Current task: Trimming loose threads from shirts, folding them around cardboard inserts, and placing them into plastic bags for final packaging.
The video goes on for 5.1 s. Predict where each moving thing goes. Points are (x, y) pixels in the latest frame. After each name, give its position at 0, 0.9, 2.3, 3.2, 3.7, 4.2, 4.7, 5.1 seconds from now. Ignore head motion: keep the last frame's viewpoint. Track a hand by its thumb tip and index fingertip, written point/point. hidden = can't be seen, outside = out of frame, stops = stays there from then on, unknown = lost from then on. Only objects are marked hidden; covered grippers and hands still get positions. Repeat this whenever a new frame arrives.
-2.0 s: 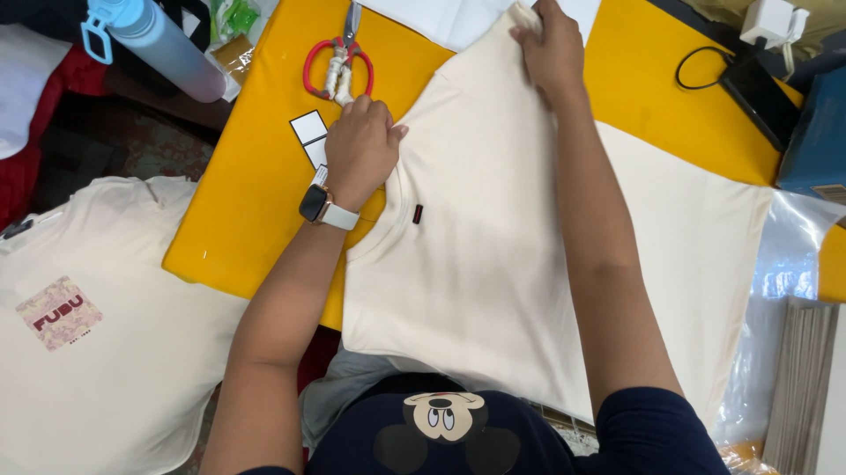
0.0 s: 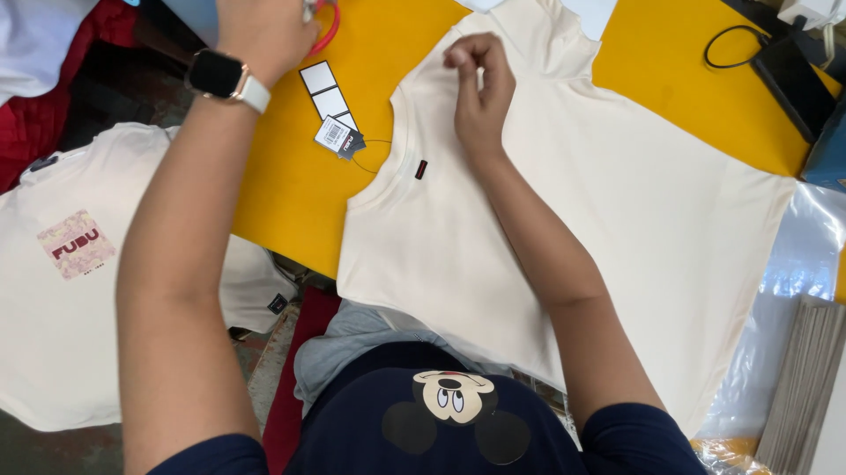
cream T-shirt with hang tags: (562, 224) (553, 230) (566, 247) (566, 247) (566, 247) (566, 247) (559, 226) (565, 230)
grey cardboard insert: (835, 425) (835, 425) outside (531, 304) (476, 237) (455, 188) (455, 178) (458, 181)
right hand: (454, 65)/(442, 76) (456, 69)/(439, 37) (807, 420)/outside (539, 391)/(553, 353) (516, 202)/(527, 174) (491, 141)/(499, 111) (447, 74)/(435, 39) (449, 77)/(436, 41)

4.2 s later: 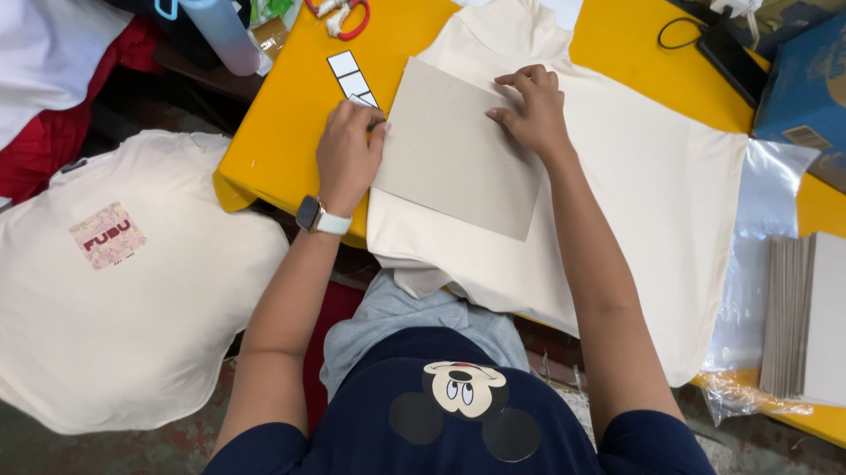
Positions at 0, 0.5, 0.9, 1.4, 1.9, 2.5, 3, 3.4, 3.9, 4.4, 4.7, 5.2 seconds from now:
cream T-shirt with hang tags: (555, 191) (553, 191) (558, 195) (563, 190) (563, 190) (562, 193) (562, 185) (564, 184) (573, 161) (561, 180) (556, 173) (559, 156)
grey cardboard insert: (463, 148) (461, 145) (463, 148) (462, 151) (465, 146) (485, 112) stops
left hand: (386, 125)/(383, 118) (408, 59)/(400, 54) (417, 51)/(412, 54) (401, 52)/(379, 70) (407, 131)/(381, 127) (403, 279)/(401, 243) (411, 289)/(416, 277) (419, 284)/(429, 254) (459, 101)/(439, 109) (452, 109)/(436, 120) (453, 106)/(435, 116) (457, 103)/(446, 115)
right hand: (490, 109)/(494, 83) (448, 56)/(436, 28) (450, 58)/(437, 30) (448, 58)/(438, 29) (456, 77)/(447, 69) (434, 189)/(414, 143) (436, 188)/(414, 144) (444, 197)/(419, 153) (446, 169)/(440, 119) (585, 252)/(582, 245) (636, 350)/(632, 333) (704, 233)/(706, 235)

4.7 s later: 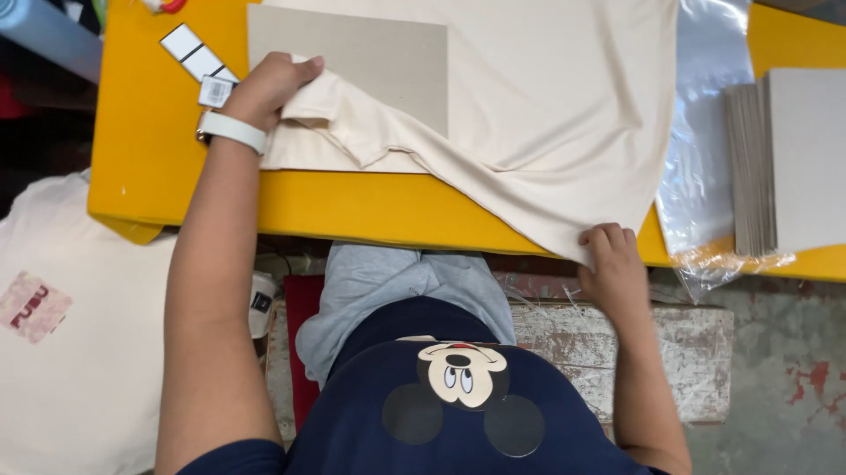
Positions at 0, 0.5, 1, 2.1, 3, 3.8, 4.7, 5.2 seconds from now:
cream T-shirt with hang tags: (469, 99) (472, 77) (470, 68) (485, 79) (488, 76) (475, 101) (468, 103) (460, 108)
left hand: (325, 60)/(312, 77) (325, 55)/(321, 73) (324, 54)/(316, 72) (331, 67)/(320, 74) (332, 74)/(312, 37) outside/(242, 19) (373, 71)/(336, 18) (374, 67)/(340, 15)
right hand: (597, 263)/(588, 247) (644, 116)/(649, 116) (678, 139)/(686, 145) (394, 138)/(390, 139) outside (340, 167)/(348, 163) (585, 25)/outside (712, 82)/(714, 69)

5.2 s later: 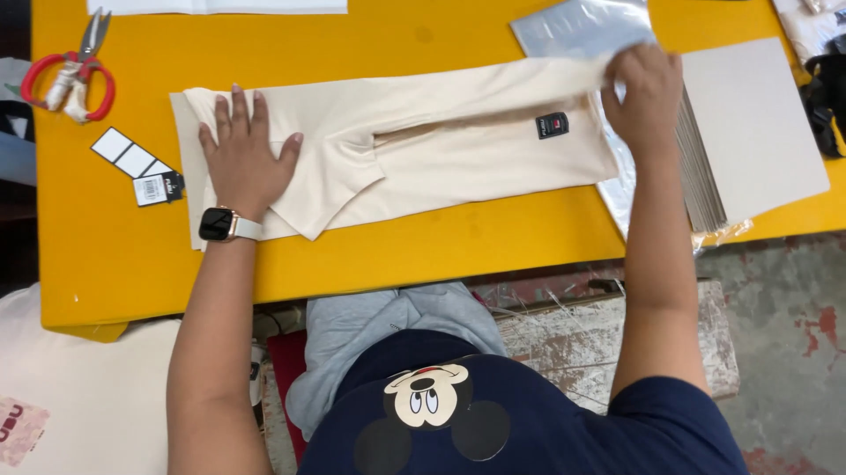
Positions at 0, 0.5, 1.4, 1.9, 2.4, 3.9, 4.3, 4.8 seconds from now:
cream T-shirt with hang tags: (403, 145) (399, 148) (361, 196) (322, 201) (346, 195) (346, 185) (353, 186) (332, 193)
left hand: (297, 135)/(256, 94) (291, 134)/(252, 95) (246, 163)/(271, 145) (239, 168)/(266, 145) (263, 148)/(250, 105) (266, 156)/(260, 125) (274, 155)/(259, 126) (241, 143)/(238, 142)
right hand: (619, 86)/(616, 74) (586, 55)/(585, 44) (351, 165)/(349, 170) (360, 142)/(344, 140) (344, 107)/(350, 79) (359, 110)/(368, 84) (343, 111)/(340, 99) (258, 135)/(244, 122)

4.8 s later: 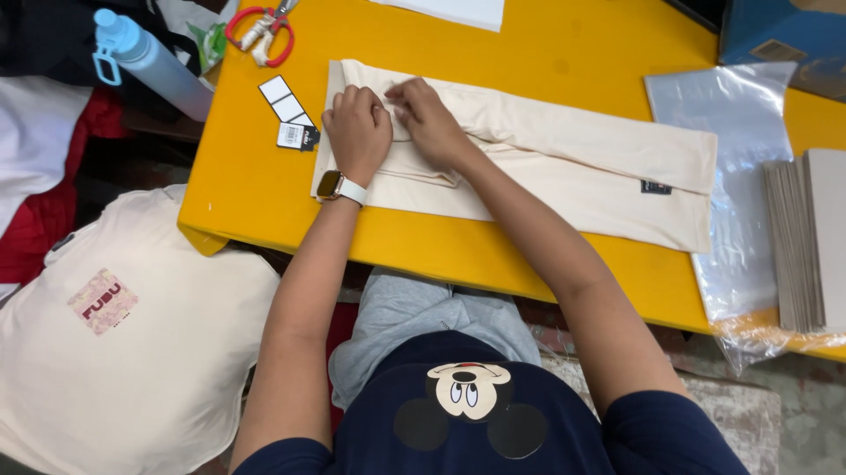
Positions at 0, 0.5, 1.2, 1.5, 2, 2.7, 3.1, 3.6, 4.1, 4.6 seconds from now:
cream T-shirt with hang tags: (522, 158) (512, 138) (513, 164) (513, 164) (511, 179) (290, 137) (295, 145) (520, 210) (559, 212) (547, 171)
left hand: (378, 113)/(376, 112) (352, 56)/(340, 66) (401, 141)/(378, 103) (350, 134)/(330, 95) (406, 132)/(408, 102) (351, 126)/(337, 92) (319, 131)/(313, 108) (418, 115)/(426, 108) (474, 105)/(446, 116) (461, 79)/(445, 73)
right hand: (397, 110)/(389, 96) (377, 140)/(381, 108) (423, 123)/(406, 103) (575, 178)/(592, 136) (673, 164)/(668, 188) (322, 25)/outside (436, 90)/(435, 81) (592, 240)/(599, 232) (563, 118)/(576, 122) (565, 93)/(576, 96)

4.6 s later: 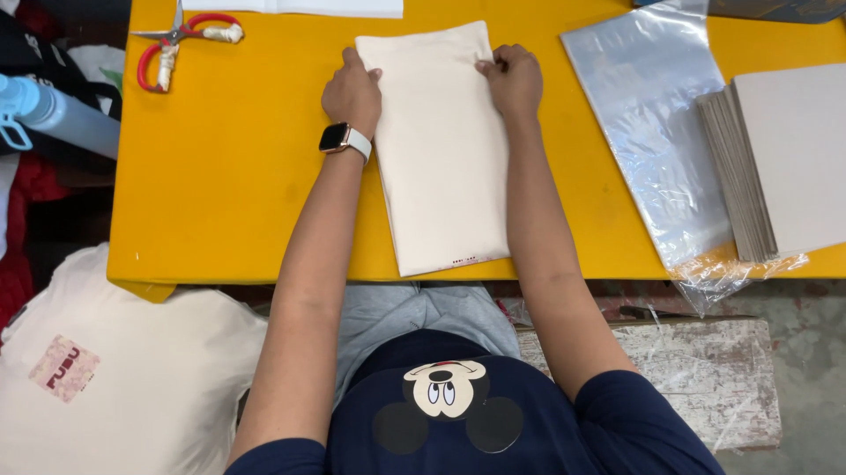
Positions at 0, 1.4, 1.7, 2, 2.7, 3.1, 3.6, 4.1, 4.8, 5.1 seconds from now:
cream T-shirt with hang tags: (439, 152) (440, 147) (447, 142) (447, 147) (515, 86) (494, 159) (509, 156) (481, 125) (466, 114) (451, 105)
left hand: (371, 69)/(353, 65) (361, 108)/(353, 100) (380, 100)/(365, 106) (372, 94)/(363, 99) (424, 116)/(395, 107) (434, 218)/(448, 202) (466, 172)/(471, 167) (429, 154)/(435, 154) (441, 211)/(455, 197) (477, 204)/(484, 166)
right hand: (481, 62)/(492, 62) (496, 88)/(504, 85) (498, 82)/(504, 81) (500, 79)/(506, 79) unknown

